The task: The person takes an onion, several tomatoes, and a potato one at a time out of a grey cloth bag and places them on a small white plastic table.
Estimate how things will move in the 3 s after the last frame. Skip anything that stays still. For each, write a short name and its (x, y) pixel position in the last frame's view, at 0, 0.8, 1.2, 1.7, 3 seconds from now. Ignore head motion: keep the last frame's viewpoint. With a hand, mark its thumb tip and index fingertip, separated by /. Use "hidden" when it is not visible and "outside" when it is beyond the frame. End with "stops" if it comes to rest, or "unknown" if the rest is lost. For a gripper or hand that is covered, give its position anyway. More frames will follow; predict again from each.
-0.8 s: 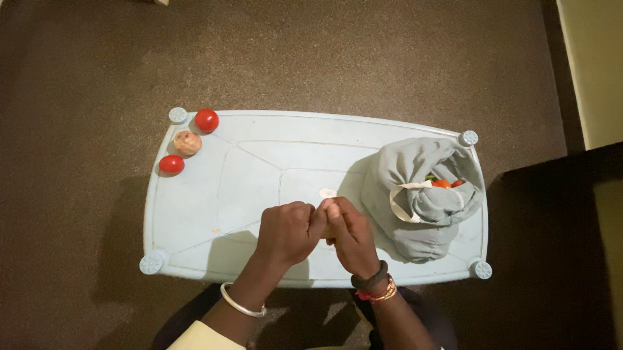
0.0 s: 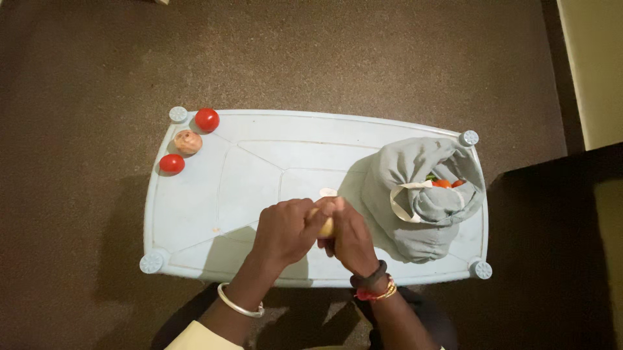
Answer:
left hand: (334, 206)/(315, 222) (345, 224)/(328, 223) (329, 204)/(315, 220) (344, 225)/(319, 230) (339, 216)/(315, 225)
right hand: (341, 201)/(318, 210) (349, 199)/(323, 208) (354, 197)/(325, 206) (346, 198)/(319, 219) (347, 203)/(322, 209)

